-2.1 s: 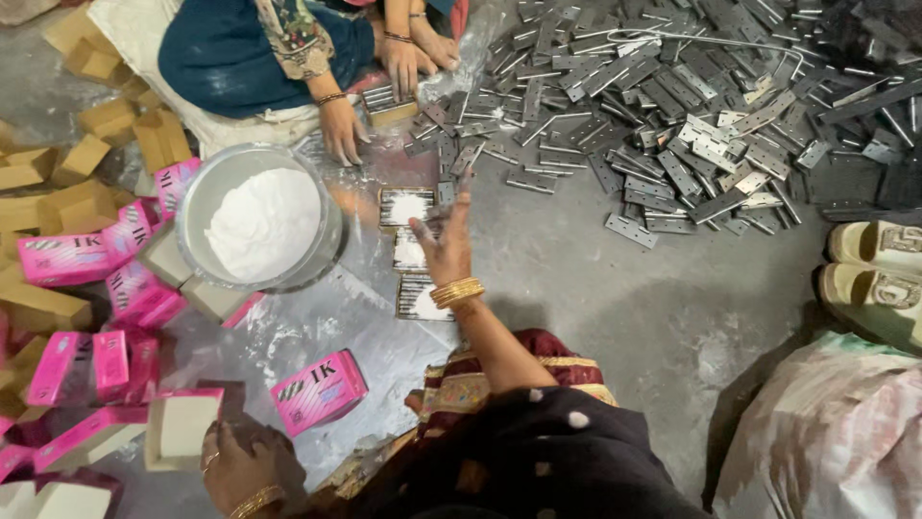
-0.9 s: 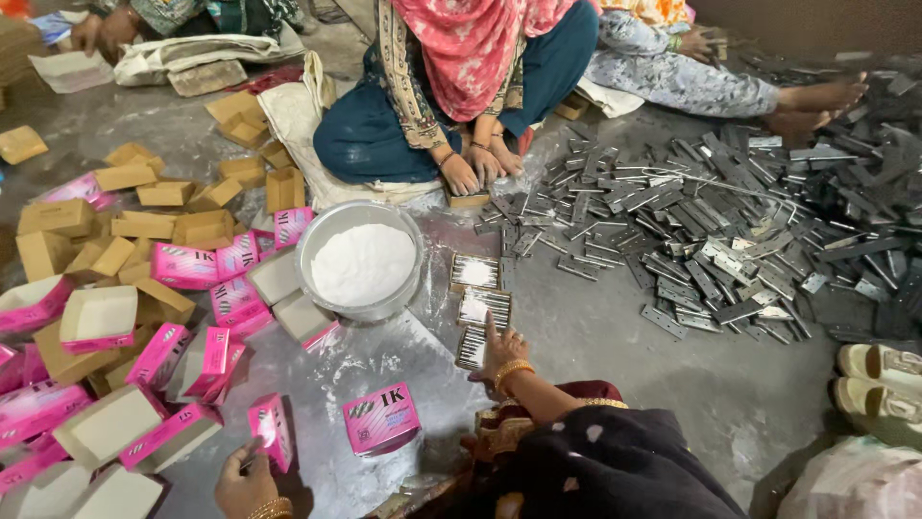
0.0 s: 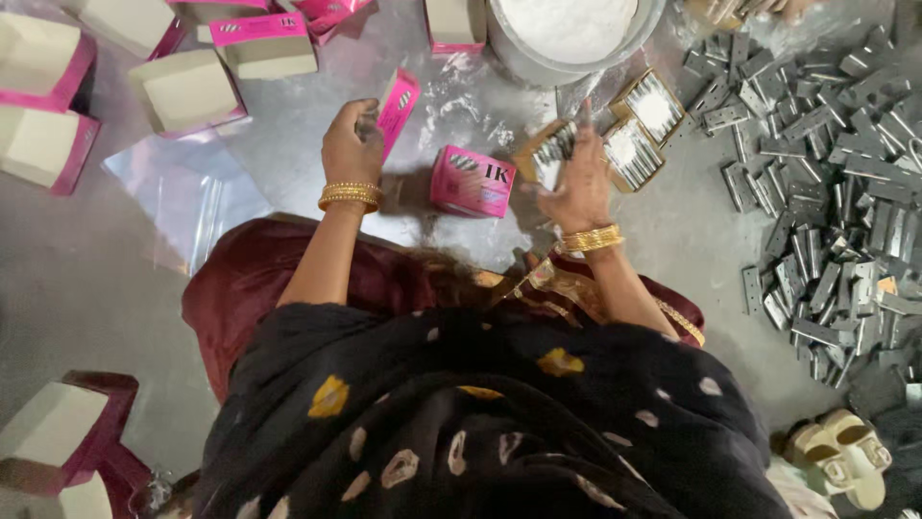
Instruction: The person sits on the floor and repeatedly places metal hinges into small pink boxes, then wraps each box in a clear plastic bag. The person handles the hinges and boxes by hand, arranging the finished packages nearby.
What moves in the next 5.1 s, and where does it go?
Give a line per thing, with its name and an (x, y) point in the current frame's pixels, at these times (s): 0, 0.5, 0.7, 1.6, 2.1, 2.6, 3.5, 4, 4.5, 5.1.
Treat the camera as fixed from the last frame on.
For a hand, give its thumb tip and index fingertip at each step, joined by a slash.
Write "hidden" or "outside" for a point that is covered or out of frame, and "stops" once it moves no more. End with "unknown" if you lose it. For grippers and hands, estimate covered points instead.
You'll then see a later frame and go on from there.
pink box lid: (396, 112) (446, 108) (504, 138) (480, 165) (441, 159) (437, 160) (431, 166) (424, 169) (426, 170) (422, 176)
cardboard tray of hinges: (547, 154) (457, 180) (460, 142) (454, 158) hidden hidden hidden hidden hidden hidden
left hand: (371, 127)/(368, 101) (432, 141)/(431, 122) (476, 166)/(481, 137) (448, 192)/(450, 109) (444, 185)/(446, 152) (440, 186)/(442, 156) (424, 176)/(442, 161) (421, 180)/(438, 151) (425, 185)/(432, 163) (426, 191)/(429, 182)
right hand: (520, 187)/(584, 104) (468, 196)/(541, 100) (484, 190)/(562, 104) (471, 207)/(517, 132) (439, 196)/(470, 96) (429, 189)/(466, 94) (415, 184)/(454, 106) (414, 189)/(459, 104) (436, 182)/(434, 117) (414, 200)/(433, 125)

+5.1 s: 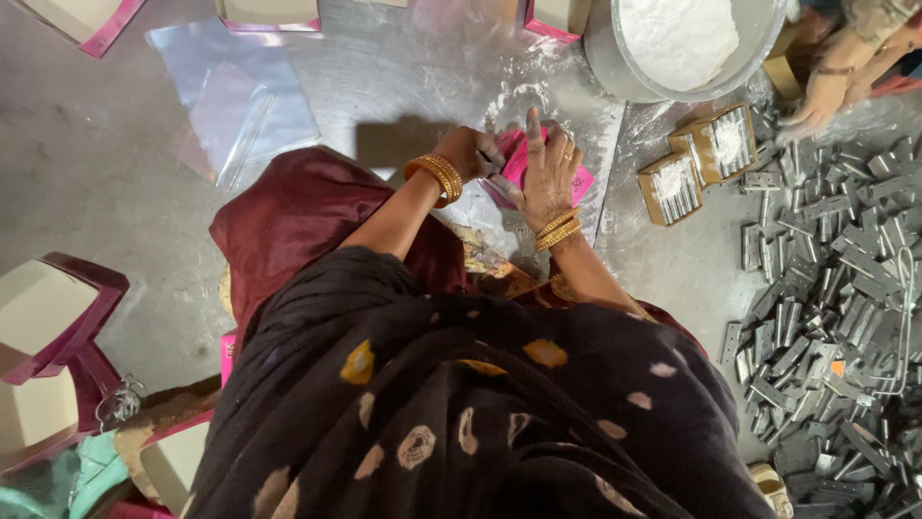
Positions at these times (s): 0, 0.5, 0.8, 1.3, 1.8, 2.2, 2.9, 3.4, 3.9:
pink box lid: (520, 159) (515, 161) (513, 157) (515, 153) (508, 162) (510, 161) (579, 188) stops
pink box lid: (268, 13) (268, 13) (268, 13) (268, 13) (268, 13) (268, 13) outside (573, 107) (670, 133)
cardboard tray of hinges: (670, 189) (670, 189) (670, 189) (670, 189) (670, 189) (670, 189) (678, 175) (674, 178) (666, 146)
left hand: (493, 171)/(498, 163) (498, 169)/(503, 150) (498, 168)/(502, 152) (503, 177)/(514, 153) (486, 179)/(504, 161) (475, 131)/(481, 126) (321, 52)/(284, 19) (408, 96)/(390, 71) (439, 87)/(441, 66)
right hand: (487, 177)/(542, 109) (501, 183)/(538, 114) (487, 182)/(528, 112) (490, 182)/(554, 104) (509, 163)/(533, 117) (501, 176)/(530, 113) (617, 194)/(690, 174) (637, 188)/(710, 186) (630, 160)/(701, 138)

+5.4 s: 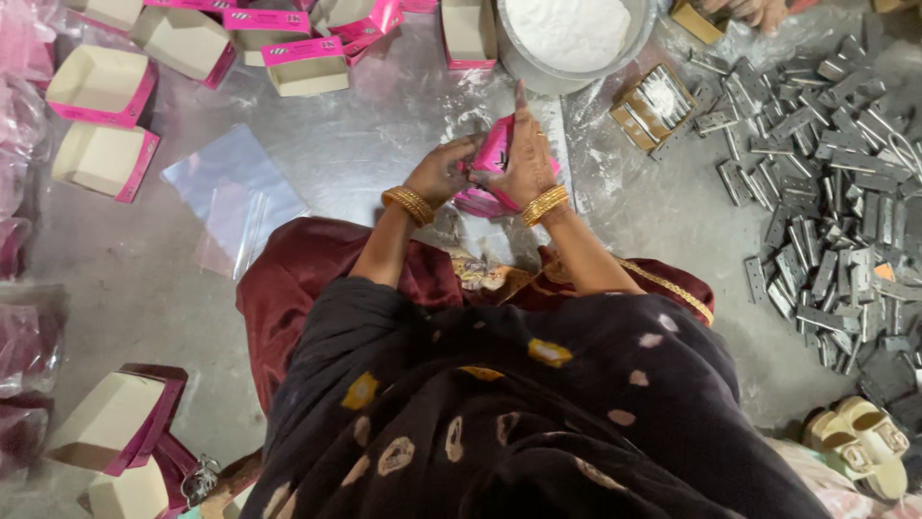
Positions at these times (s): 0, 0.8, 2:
left hand: (474, 179)/(483, 141) (475, 188)/(473, 159) (448, 172)/(450, 171)
right hand: (473, 177)/(528, 83) (466, 173)/(531, 77) (466, 167)/(467, 103)

